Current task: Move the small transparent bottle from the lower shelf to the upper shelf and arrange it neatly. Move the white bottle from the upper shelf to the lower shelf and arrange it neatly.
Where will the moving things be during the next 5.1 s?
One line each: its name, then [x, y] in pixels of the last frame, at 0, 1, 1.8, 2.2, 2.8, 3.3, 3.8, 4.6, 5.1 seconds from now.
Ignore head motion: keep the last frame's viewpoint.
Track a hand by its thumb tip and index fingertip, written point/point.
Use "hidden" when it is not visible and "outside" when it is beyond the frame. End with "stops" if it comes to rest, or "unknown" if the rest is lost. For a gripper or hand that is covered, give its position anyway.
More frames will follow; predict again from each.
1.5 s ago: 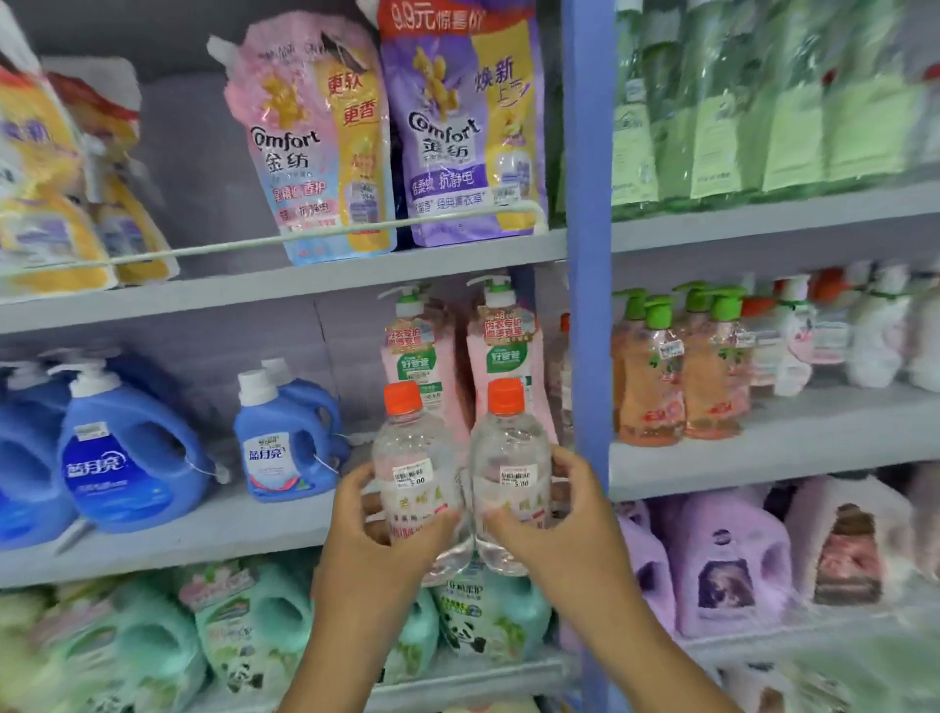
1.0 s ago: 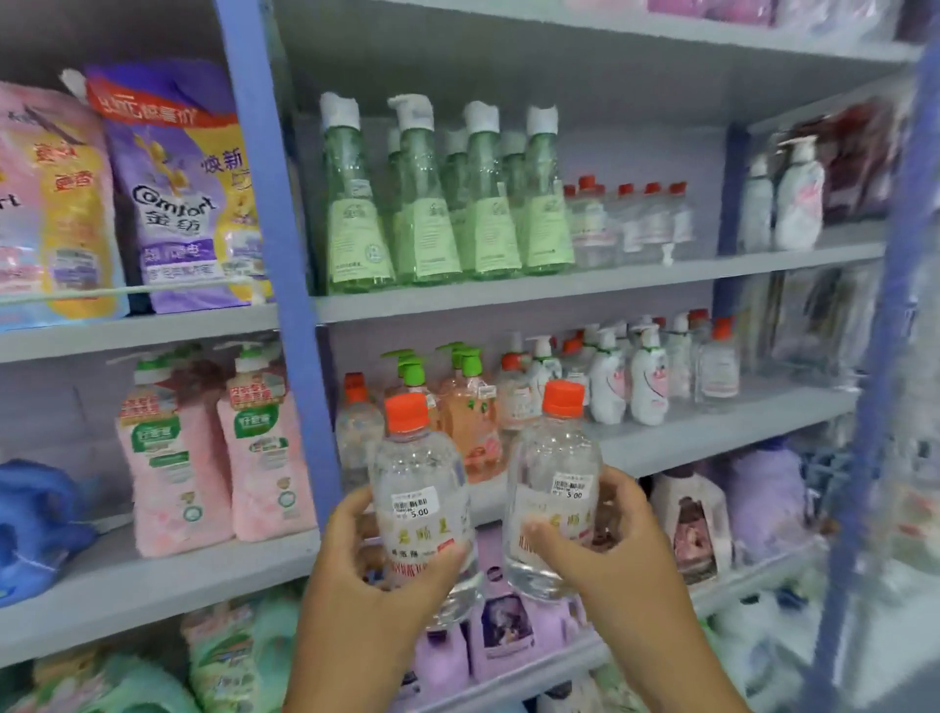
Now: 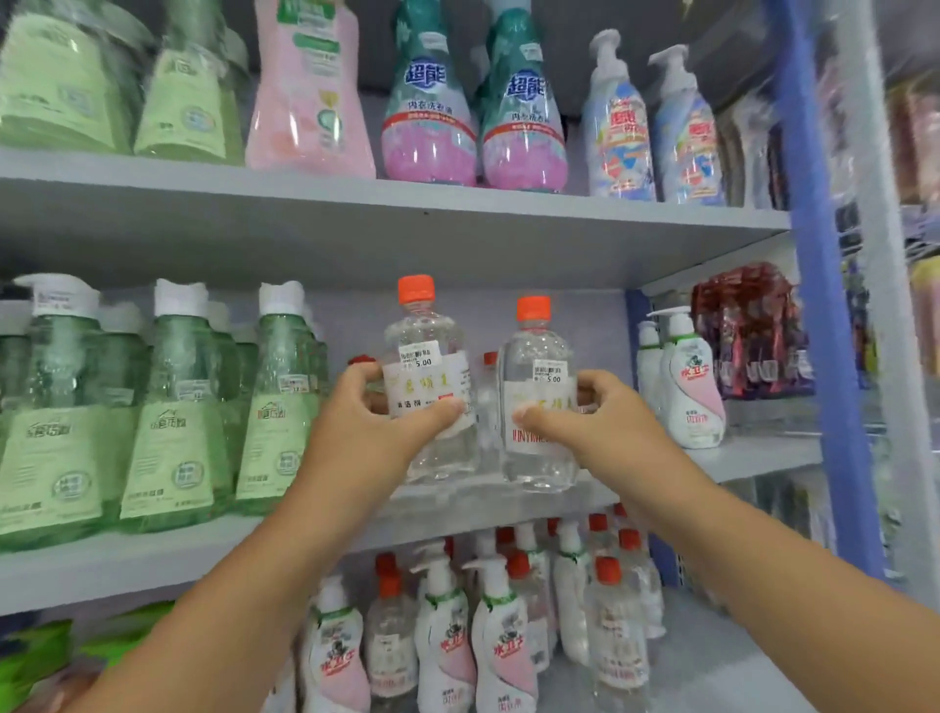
small clear bottle with red cap: [427, 382] [472, 408] [465, 407] stops
small clear bottle with red cap: [538, 394] [513, 405] [500, 404] [501, 404] [494, 392] stops
white and pink pump bottle: [690, 385] [690, 385] [690, 385] [690, 385] [684, 389] [610, 397] [608, 397] [729, 587] [706, 637]
white and pink pump bottle: [651, 375] [651, 375] [651, 375] [651, 375] [658, 380] [665, 385] [655, 389] [795, 561] [709, 583]
left hand: [463, 403]/[408, 370] [516, 417]/[463, 408] [487, 420]/[467, 426] [485, 420]/[466, 426] [657, 380]/[625, 378] [621, 398]/[604, 378] [624, 408]/[596, 383] [750, 628]/[727, 568] [725, 665]/[692, 620]
right hand: [516, 410]/[548, 380] [528, 422]/[530, 412] [506, 420]/[521, 410] [507, 424]/[515, 418] [677, 386]/[672, 386] [669, 333]/[672, 331] [645, 396]/[648, 388] [799, 587]/[795, 555] [704, 606]/[714, 586]

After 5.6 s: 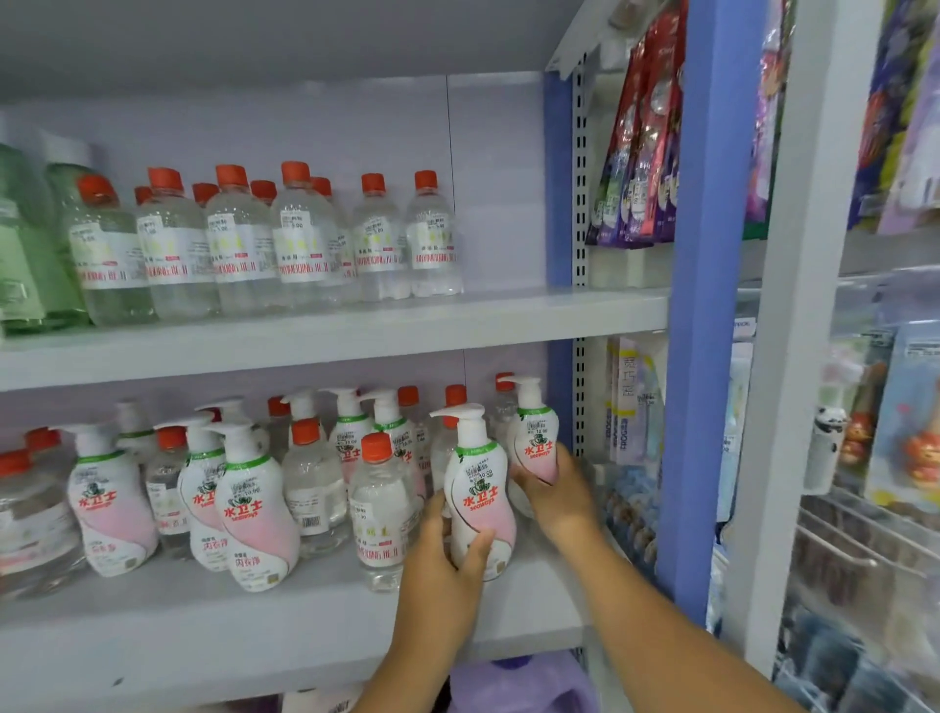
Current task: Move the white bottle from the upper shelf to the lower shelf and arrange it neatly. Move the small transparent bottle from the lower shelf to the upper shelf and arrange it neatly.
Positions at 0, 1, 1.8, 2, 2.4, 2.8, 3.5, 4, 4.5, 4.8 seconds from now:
white and pink pump bottle: [479, 500] [491, 481] stops
small clear bottle with red cap: [313, 488] [314, 474] [351, 525] [330, 541] [338, 538] [257, 458] [340, 226] [351, 234] [362, 234] [362, 236]
small clear bottle with red cap: [383, 512] [395, 511] [411, 520] [411, 521] [403, 523] [375, 447] [407, 214] [419, 227] stops
left hand: [490, 531]/[463, 487] [328, 506]/[321, 458] [332, 460]/[315, 414] [321, 480]/[296, 429] [345, 602]/[319, 526] [227, 588]/[209, 423] [371, 243]/[319, 231] [366, 280]/[330, 259] [393, 270]/[350, 269] [375, 270]/[334, 275]
right hand: [508, 467]/[528, 454] [362, 541]/[395, 488] [384, 542]/[415, 493] [386, 544]/[416, 490] [368, 582]/[407, 504] [306, 562]/[339, 415] [364, 243]/[407, 217] [399, 267]/[413, 254] [409, 268]/[422, 255] [412, 262]/[421, 250]

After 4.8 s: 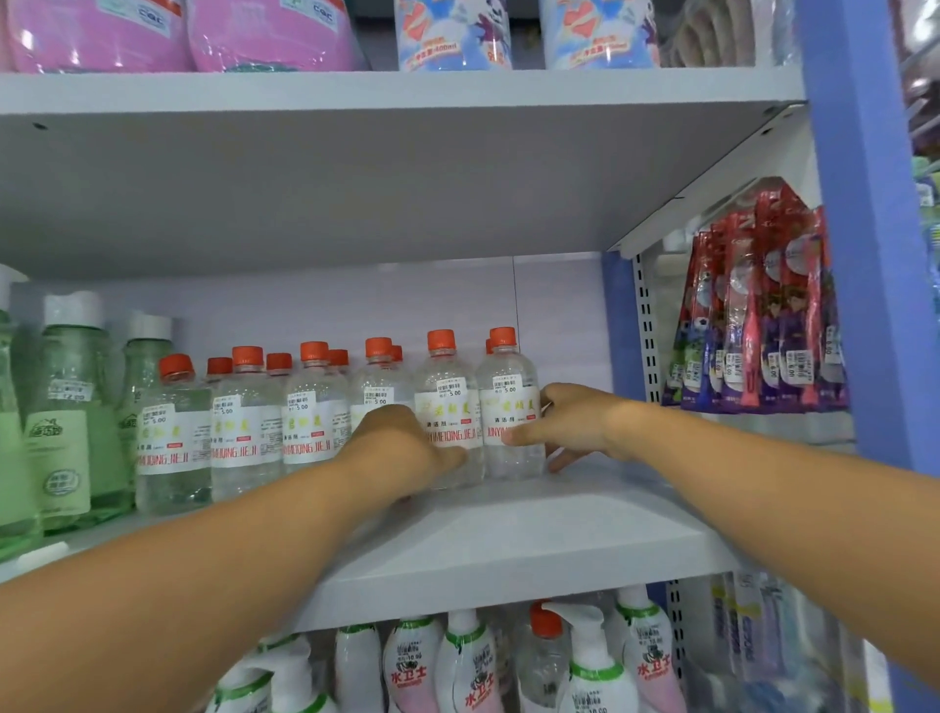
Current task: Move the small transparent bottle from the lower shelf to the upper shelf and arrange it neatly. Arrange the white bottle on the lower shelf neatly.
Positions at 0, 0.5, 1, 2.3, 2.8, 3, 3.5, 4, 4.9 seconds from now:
white and pink pump bottle: [298, 691] [298, 691] [298, 691] outside outside stops
small clear bottle with red cap: outside outside outside outside [199, 704] [201, 708] outside outside outside
left hand: [464, 448]/[424, 457] [454, 448]/[421, 456] [431, 412]/[411, 389] outside [221, 699]/[161, 652] outside/[170, 688] outside outside outside
right hand: [502, 437]/[509, 423] [496, 436]/[507, 426] [508, 413]/[538, 373] outside outside outside outside outside outside

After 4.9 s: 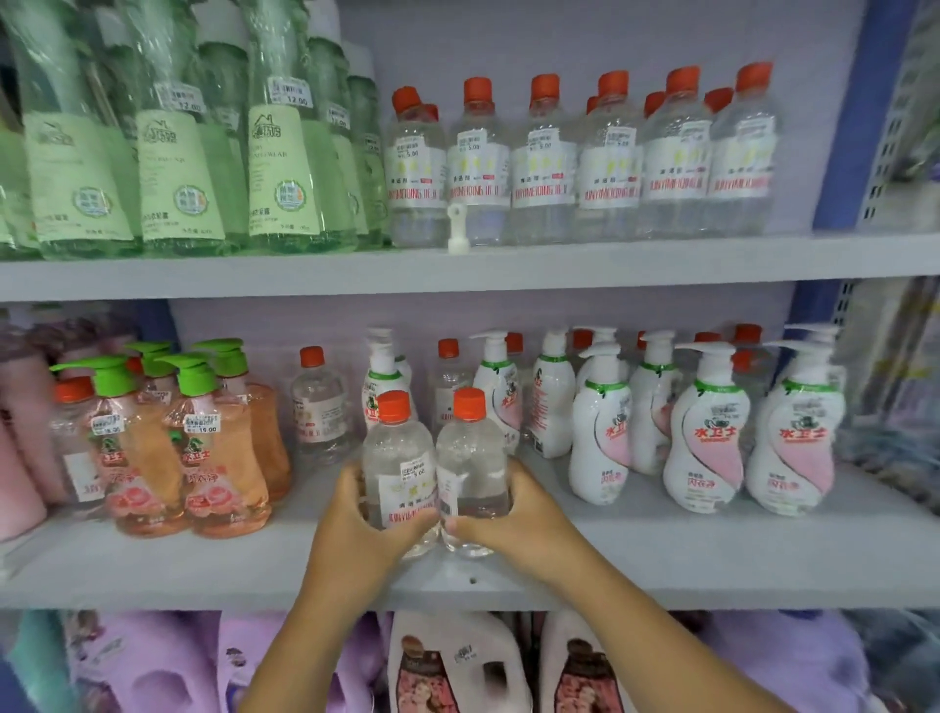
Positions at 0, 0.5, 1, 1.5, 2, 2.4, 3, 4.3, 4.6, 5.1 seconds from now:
small clear bottle with red cap: [472, 470] [873, 194] [873, 118] [775, 149] [776, 150] [777, 146] [790, 142] stops
small clear bottle with red cap: [399, 473] [636, 228] [737, 127] [707, 145] [695, 152] [696, 150] [701, 149] [701, 140] stops
white and pink pump bottle: [383, 385] hidden hidden hidden hidden hidden hidden [391, 409] [406, 421] [600, 465]
white and pink pump bottle: [496, 385] [496, 385] [496, 385] [496, 385] [496, 385] [496, 385] [496, 385] [493, 397] [494, 417] [747, 468]
left hand: [445, 527]/[395, 478] [745, 354]/[655, 257] [812, 158]/[709, 139] [746, 177]/[685, 182] [738, 173]/[649, 166] [731, 180]/[650, 169] [726, 198]/[665, 183] [413, 433]/[383, 405] [429, 435]/[399, 405] [643, 496]/[585, 442]
right hand: [452, 535]/[467, 472] [858, 338]/[837, 234] [824, 142]/[866, 126] [755, 182]/[774, 164] [771, 184]/[797, 158] [779, 199]/[783, 178] [776, 202]/[807, 169] [468, 422]/[492, 395] [469, 438]/[497, 413] [704, 489]/[750, 455]

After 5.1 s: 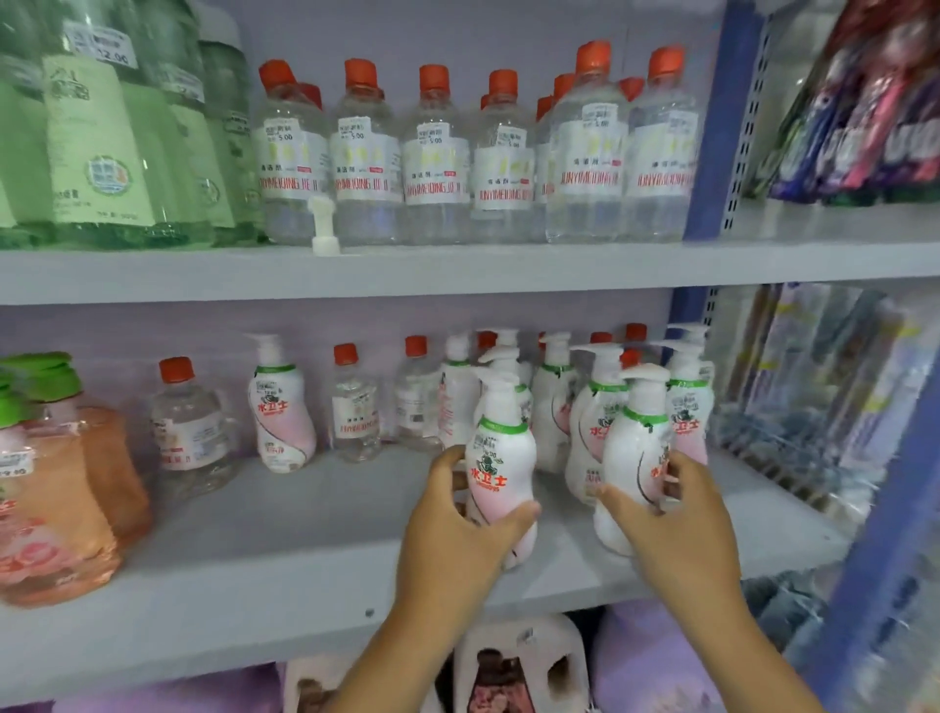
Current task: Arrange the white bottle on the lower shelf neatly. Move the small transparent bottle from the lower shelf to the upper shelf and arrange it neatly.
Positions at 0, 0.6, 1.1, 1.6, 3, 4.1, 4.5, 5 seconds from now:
white and pink pump bottle: [501, 473] [423, 453] stops
small clear bottle with red cap: [188, 426] [188, 426] [185, 409] [239, 435] [217, 196] [436, 143] stops
small clear bottle with red cap: [351, 403] [351, 403] [346, 398] [344, 421] [493, 165] [516, 143] [510, 149] [483, 59]
left hand: [541, 502]/[484, 451] [397, 443]/[347, 417] [240, 415]/[152, 388] [261, 450]/[228, 417] [386, 321]/[115, 157] [476, 200]/[400, 151] [470, 198]/[396, 159] outside
right hand: [599, 487]/[638, 451] [488, 493]/[517, 442] [316, 422]/[358, 399] [305, 447]/[353, 414] [463, 308]/[501, 193] [490, 187]/[538, 173] [487, 193]/[540, 161] [124, 464]/[129, 423]

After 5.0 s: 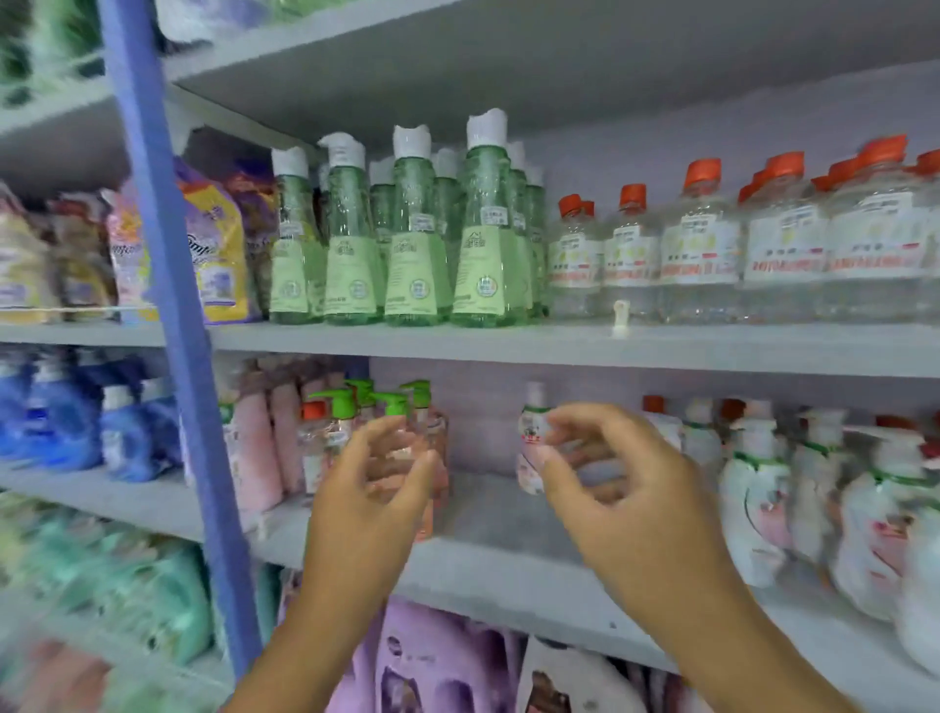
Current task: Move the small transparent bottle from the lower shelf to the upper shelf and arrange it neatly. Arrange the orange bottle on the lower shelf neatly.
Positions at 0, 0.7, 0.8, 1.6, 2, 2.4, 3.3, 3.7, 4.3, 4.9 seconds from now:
orange bottle with green pump: [342, 434] [344, 464] [343, 463] [348, 464] stops
small clear bottle with red cap: [313, 445] [313, 445] [313, 445] [313, 445] [313, 441] [317, 449] [225, 503] [256, 513] [511, 508] [523, 516]
small clear bottle with red cap: hidden [334, 404] [334, 404] [334, 404] [334, 404] [338, 404] [250, 423] [315, 464] [586, 535] [592, 528]
left hand: [435, 451]/[416, 418] [344, 466]/[332, 449] [342, 470]/[330, 447] [338, 475]/[331, 448] [314, 427]/[297, 413] [312, 443]/[293, 423] [221, 508]/[189, 468] [239, 528]/[232, 467] [528, 511]/[502, 470] [536, 561]/[510, 500]
right hand: [536, 452]/[542, 431] [386, 491]/[409, 456] [405, 472]/[416, 452] [432, 419]/[437, 412] [277, 379]/[294, 354] [326, 397]/[343, 388] [252, 408]/[261, 396] [326, 419]/[321, 398] [581, 474]/[577, 440] [563, 581]/[591, 522]

